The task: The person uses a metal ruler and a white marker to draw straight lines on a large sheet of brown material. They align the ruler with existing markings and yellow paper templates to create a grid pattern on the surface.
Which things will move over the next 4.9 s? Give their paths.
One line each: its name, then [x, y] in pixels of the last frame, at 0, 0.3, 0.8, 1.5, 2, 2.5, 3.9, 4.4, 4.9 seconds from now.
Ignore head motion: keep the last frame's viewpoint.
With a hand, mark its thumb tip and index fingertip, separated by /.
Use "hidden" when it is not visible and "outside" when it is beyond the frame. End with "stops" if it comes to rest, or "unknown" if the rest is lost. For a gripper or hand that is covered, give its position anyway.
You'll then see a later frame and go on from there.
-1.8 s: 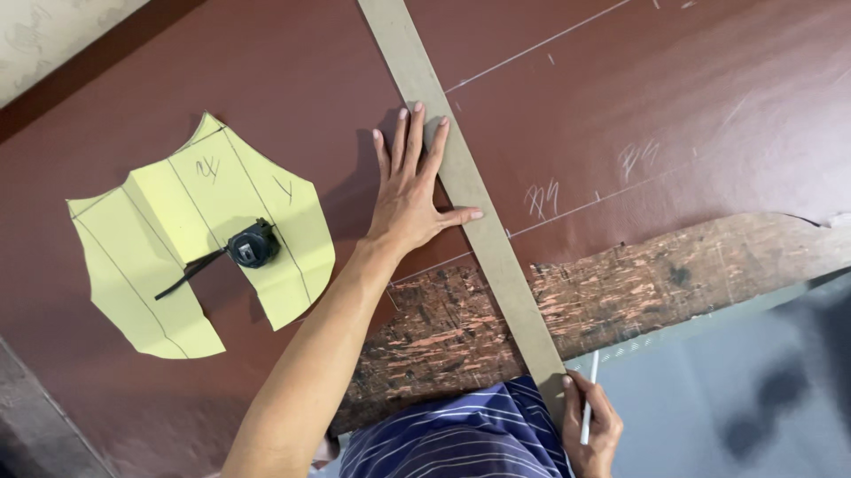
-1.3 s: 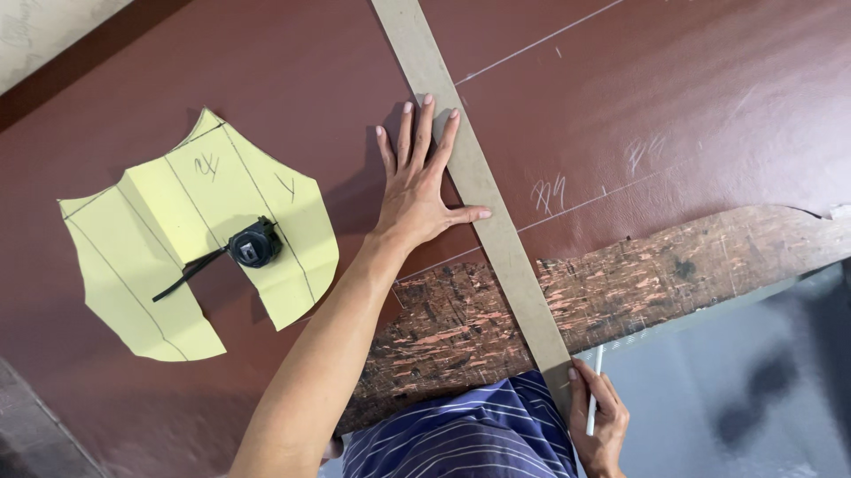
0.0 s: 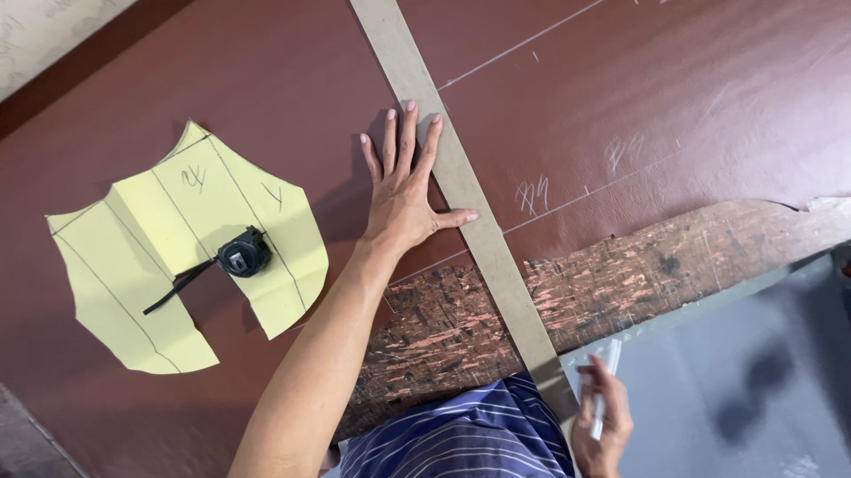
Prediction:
long metal ruler: [476, 226] [480, 234] [474, 228] [491, 250] [553, 187] [558, 190] [572, 211] [565, 203] [569, 205]
white marker: [605, 392] [589, 317] [543, 255] [626, 423] [684, 380] [676, 383] [649, 242] [584, 70] [737, 393]
left hand: [476, 228]/[434, 118] [475, 231]/[437, 121] [473, 231]/[430, 119] [475, 227]/[436, 118] [547, 172]/[513, 55] [547, 172]/[522, 50] [548, 176]/[519, 52] stops
right hand: [583, 378]/[589, 355] [591, 308]/[573, 279] [524, 239]/[514, 220] [601, 393]/[597, 384] [656, 352]/[647, 356] [650, 351]/[639, 362] [636, 242]/[631, 219] [569, 76]/[564, 55] [708, 362]/[694, 354]

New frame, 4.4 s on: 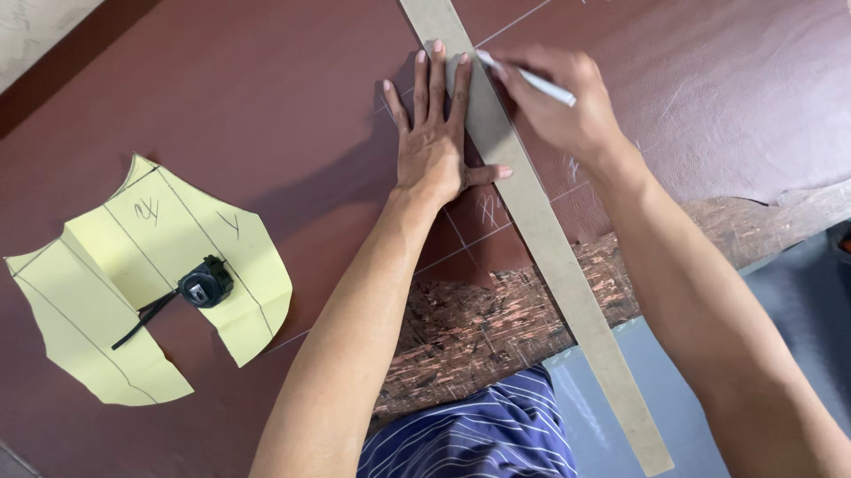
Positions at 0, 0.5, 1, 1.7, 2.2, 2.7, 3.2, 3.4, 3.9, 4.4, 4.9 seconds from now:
long metal ruler: [525, 212] [529, 214] [601, 163] [603, 155] [606, 158] [605, 159] [607, 160] [606, 162] [617, 149] stops
white marker: [527, 78] [713, 395] [749, 341] [732, 320] [731, 322] [731, 323] [731, 323] [731, 323] [848, 296] [711, 191] [652, 12]
left hand: [510, 189]/[460, 58] [509, 187]/[460, 61] [582, 129]/outside [590, 123]/outside [591, 123]/outside [589, 124]/outside [588, 124]/outside [587, 125]/outside [594, 127]/outside [594, 129]/outside [593, 136]/outside
right hand: [512, 86]/[505, 65] [682, 365]/[670, 356] [709, 316]/[696, 321] [702, 296]/[692, 297] [700, 298]/[689, 299] [698, 297]/[687, 299] [697, 298]/[686, 300] [696, 298]/[685, 301] [821, 271]/[813, 257] [692, 187]/[685, 159] [649, 27]/[631, 13]

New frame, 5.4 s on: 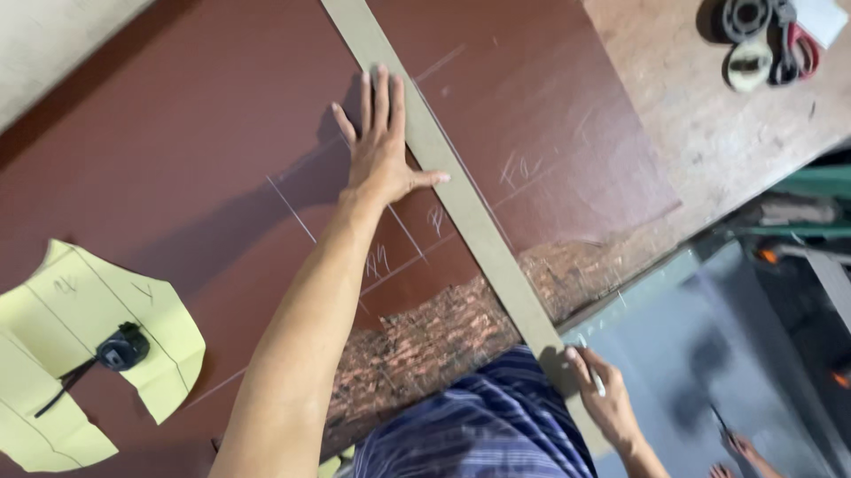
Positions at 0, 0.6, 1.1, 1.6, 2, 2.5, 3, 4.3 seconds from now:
long metal ruler: [465, 212] [535, 166] [532, 168] [534, 167] [534, 166] [520, 179] [535, 169] [539, 161]
white marker: [592, 368] [666, 306] [662, 309] [661, 310] [663, 309] [662, 310] [661, 309] [623, 182]
left hand: [449, 189]/[394, 79] [520, 141]/[472, 24] stops
right hand: [578, 355]/[575, 350] [639, 299]/[635, 296] [636, 302]/[631, 298] [634, 302]/[630, 298] [635, 300]/[631, 298] [634, 301]/[631, 299] [634, 301]/[630, 299] [604, 178]/[592, 162]

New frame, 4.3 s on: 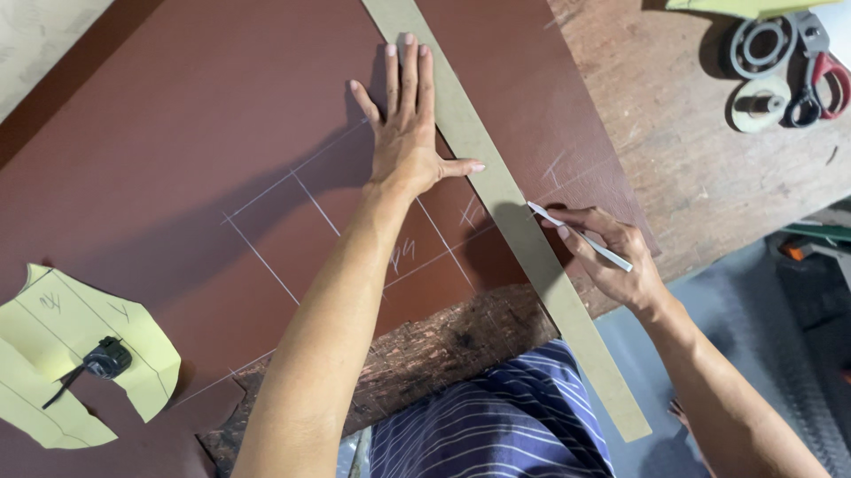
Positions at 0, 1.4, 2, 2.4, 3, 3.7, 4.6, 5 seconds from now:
long metal ruler: [499, 199] [490, 248] [327, 211] [334, 200] [340, 193] [337, 193] [340, 191] [338, 199]
white marker: [580, 236] [837, 217] [629, 12] [629, 5] [629, 4] [630, 12] [626, 9] [480, 54]
left hand: [480, 181]/[416, 52] [435, 264]/[434, 226] [315, 243]/[282, 218] [316, 240]/[284, 213] [313, 236]/[285, 211] [312, 237]/[284, 209] [359, 217]/[310, 196] [491, 175]/[452, 136]
right hand: [559, 231]/[551, 208] [766, 214]/[783, 198] [591, 71]/[572, 21] [590, 59]/[575, 16] [589, 59]/[576, 15] [592, 57]/[580, 26] [591, 57]/[577, 18] [460, 47]/[440, 70]

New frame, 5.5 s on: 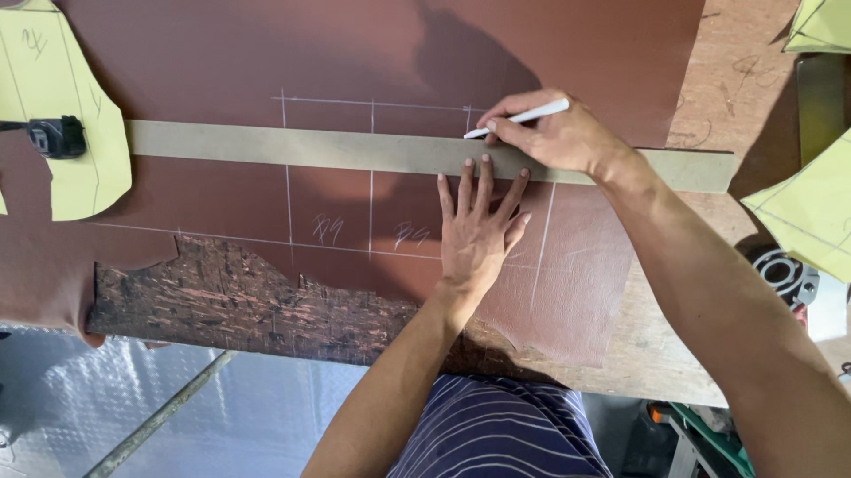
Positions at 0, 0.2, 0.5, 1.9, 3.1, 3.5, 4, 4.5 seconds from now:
long metal ruler: [406, 154] [408, 151] [400, 146] [667, 215] [801, 6] stops
white marker: [519, 118] [539, 120] [764, 147] [652, 452] [306, 319] [56, 179] [70, 135] [487, 238]
black tape measure: [56, 137] [56, 137] [56, 137] [56, 137] [56, 137] [56, 137] [245, 185] [491, 249]
notched yellow paper template: [56, 109] [56, 109] [56, 109] [56, 109] [56, 109] [56, 109] [32, 87] [23, 84]
left hand: [531, 214]/[525, 171] [531, 213]/[529, 170] [532, 211]/[527, 168] [445, 281]/[427, 241] [60, 227]/[31, 203] outside [21, 93]/outside outside
right hand: [491, 127]/[480, 125] [522, 135]/[516, 133] [710, 147]/[702, 130] [633, 424]/[647, 416] [292, 314]/[283, 281] [45, 202]/[37, 162] [78, 170]/[57, 130] [461, 240]/[490, 214]

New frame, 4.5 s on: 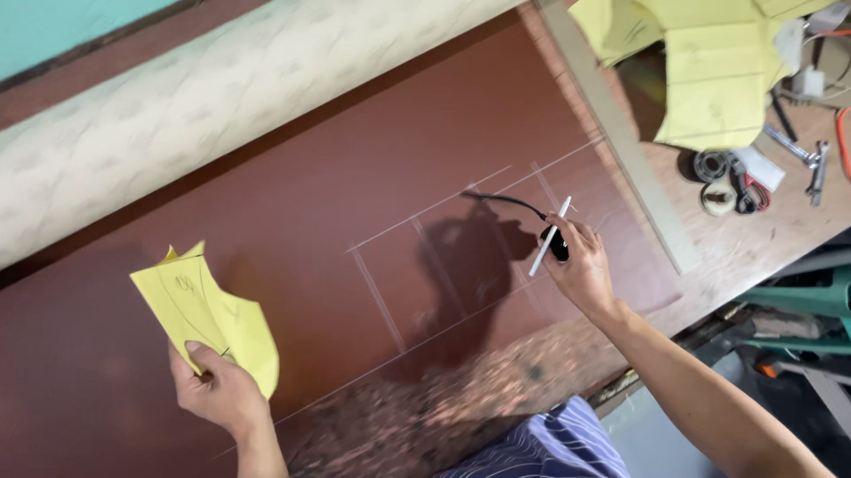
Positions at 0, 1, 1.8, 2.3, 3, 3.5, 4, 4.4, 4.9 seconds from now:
white marker: [551, 236] [824, 8] [737, 13] outside outside [630, 156] [662, 250] [611, 299] [501, 268]
black tape measure: [557, 243] [599, 197] [599, 197] [599, 197] [600, 206] [572, 276] [652, 270] [612, 344] [242, 460]
notched yellow paper template: [213, 312] outside outside outside outside hidden hidden hidden hidden
wide yellow paper template: [713, 82] [730, 55] [767, 26] [767, 26] [767, 26] [767, 26] [767, 26] [767, 26] hidden
curved yellow paper template: [625, 27] [625, 27] [625, 27] [625, 27] [639, 38] [581, 133] [575, 147] stops
left hand: [198, 340]/[189, 316] [575, 42]/[565, 22] [740, 38]/outside [602, 120]/[578, 106] [600, 226]/[574, 193] [550, 269]/[540, 274] [651, 266]/[621, 265] [613, 337]/[582, 335] [269, 444]/[255, 428]
right hand: [534, 251]/[542, 220] [779, 22]/[785, 10] [714, 19]/outside outside [705, 7]/outside [607, 176]/[606, 142] [649, 281]/[627, 263] [610, 330]/[588, 320] [476, 288]/[473, 277]

